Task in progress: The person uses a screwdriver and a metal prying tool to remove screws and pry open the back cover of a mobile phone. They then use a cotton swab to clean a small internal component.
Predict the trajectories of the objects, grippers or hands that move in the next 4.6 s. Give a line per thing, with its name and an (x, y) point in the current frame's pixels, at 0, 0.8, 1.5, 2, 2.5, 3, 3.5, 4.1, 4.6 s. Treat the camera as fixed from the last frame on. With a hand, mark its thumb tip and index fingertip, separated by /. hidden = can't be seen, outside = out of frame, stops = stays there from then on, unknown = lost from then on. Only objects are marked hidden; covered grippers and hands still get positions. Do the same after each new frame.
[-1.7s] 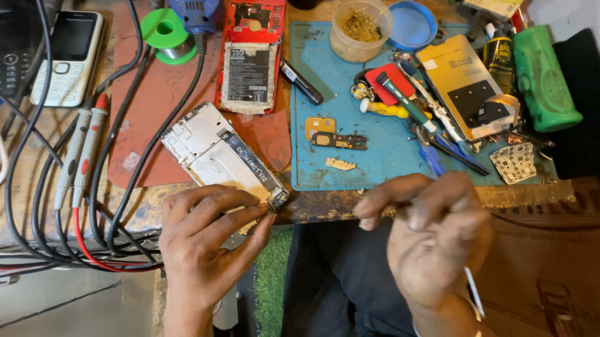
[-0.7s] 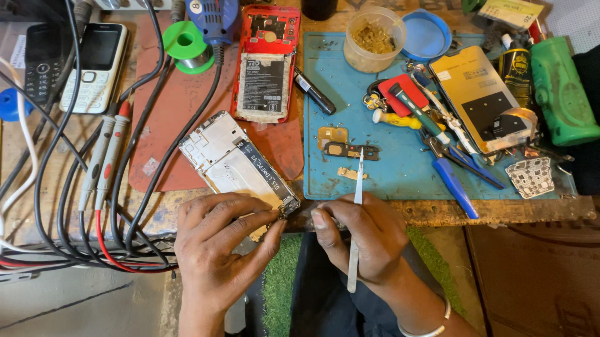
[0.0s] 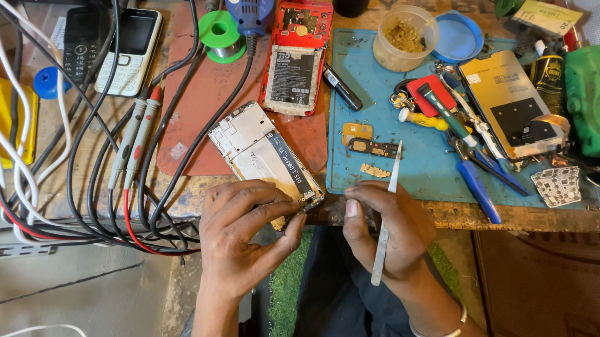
metal tweezers: (387, 213) (362, 210) (355, 207) (349, 214) (371, 145) (351, 132) (301, 192) (585, 146) (562, 155)
silver phone frame: (264, 165) (264, 165) (264, 165) (264, 165) (264, 165) (264, 165) (264, 166) (558, 97) (546, 111)
black and orange flex cable: (290, 163) (290, 151) (321, 196) (344, 228) (339, 144) (306, 65) (302, 78) stops
small circuit board: (310, 200) (301, 203) (280, 203) (279, 202) (275, 197) (267, 192) (223, 196) (268, 174) (268, 174)
left hand: (297, 217)/(290, 206) (291, 216)/(283, 202) (287, 213)/(275, 193) (288, 206)/(278, 200) (280, 198)/(272, 191) (267, 195)/(262, 188) (225, 192)/(221, 186) (273, 186)/(264, 173) (271, 186)/(263, 174)
right hand: (348, 199)/(355, 189) (327, 193)/(326, 176) (307, 213)/(307, 186) (303, 213)/(308, 191) (327, 142)/(341, 101) (301, 148)/(342, 86) (271, 215)/(300, 139) (515, 136)/(582, 104) (516, 139)/(566, 108)

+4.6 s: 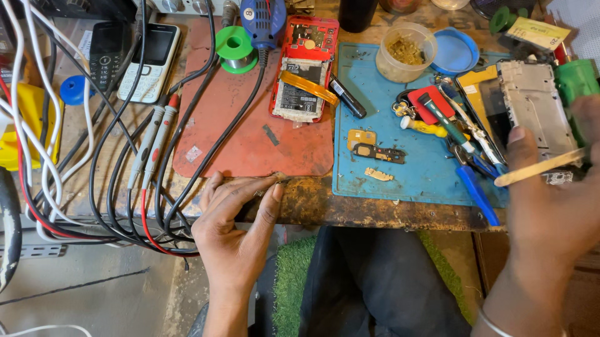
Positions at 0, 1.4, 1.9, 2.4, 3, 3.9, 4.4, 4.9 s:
metal tweezers: (558, 162) (292, 178) (292, 218) (403, 213) (387, 223) (379, 250) (374, 250) (370, 250)
small circuit board: (275, 179) (223, 176) (246, 177) (292, 193) (296, 198) (304, 196) stops
red rubber mat: (255, 103) (255, 103) (252, 133) (253, 138) stops
left hand: (278, 191)/(270, 179) (221, 189)/(206, 183) (242, 189)/(227, 183) (294, 209)/(279, 190) (287, 221)/(277, 198) (300, 214)/(286, 204) stops
right hand: (513, 147)/(559, 117) (287, 182)/(294, 182) (279, 218)/(294, 221) (374, 210)/(375, 202) (370, 200)/(370, 178) (340, 221)/(342, 215) (334, 223)/(338, 212) (333, 221)/(336, 213)

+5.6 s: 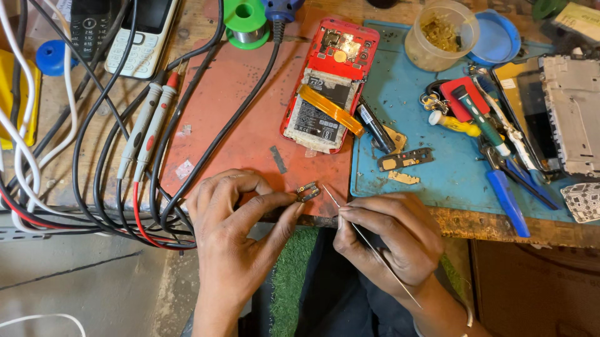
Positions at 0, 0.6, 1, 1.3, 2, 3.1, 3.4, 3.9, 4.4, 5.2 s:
metal tweezers: (372, 247) (369, 251) (367, 240) (363, 234) (481, 164) (435, 141) stops
white toothbrush: (510, 128) (510, 128) (510, 128) (510, 128) (510, 128) (501, 131) (517, 121) (396, 194) (344, 198) (339, 209)
right hand: (341, 215)/(348, 207) (338, 217)/(346, 212) (339, 212)/(349, 204) (329, 216)/(359, 215) (451, 166)/(469, 157) (508, 148)/(525, 131) (532, 142)/(547, 129) (408, 213)/(406, 183) (349, 235)/(340, 191) (357, 237)/(351, 204)

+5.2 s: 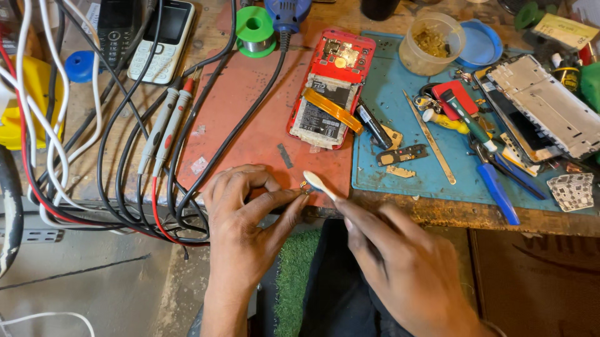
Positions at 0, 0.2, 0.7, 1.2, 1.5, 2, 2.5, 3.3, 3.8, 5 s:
white toothbrush: (341, 203) (341, 206) (336, 209) (334, 214) (347, 195) (360, 185) (357, 191) (338, 211) (356, 193) (363, 190)
right hand: (358, 234)/(352, 202) (352, 233)/(347, 201) (352, 228)/(350, 197) (350, 232)/(347, 201) (352, 226)/(350, 197) (350, 227)/(348, 199) (348, 221)/(348, 193) (351, 226)/(349, 197) (358, 226)/(357, 198) (354, 223)/(354, 195)

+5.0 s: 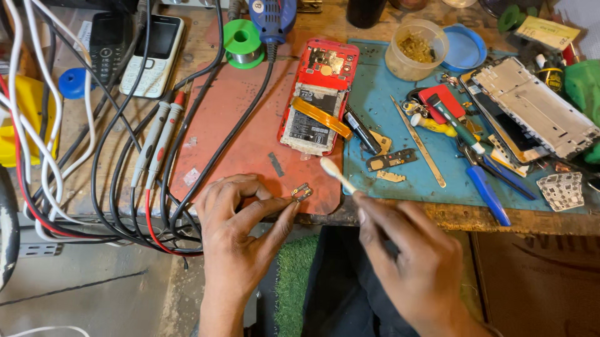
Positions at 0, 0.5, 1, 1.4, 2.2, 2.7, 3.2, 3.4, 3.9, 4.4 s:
white toothbrush: (356, 195) (338, 209) (328, 220) (345, 200) (327, 220) stops
right hand: (350, 228)/(348, 200) (344, 233)/(339, 207) (342, 237)/(339, 211) (341, 233)/(337, 206) (343, 235)/(339, 209) stops

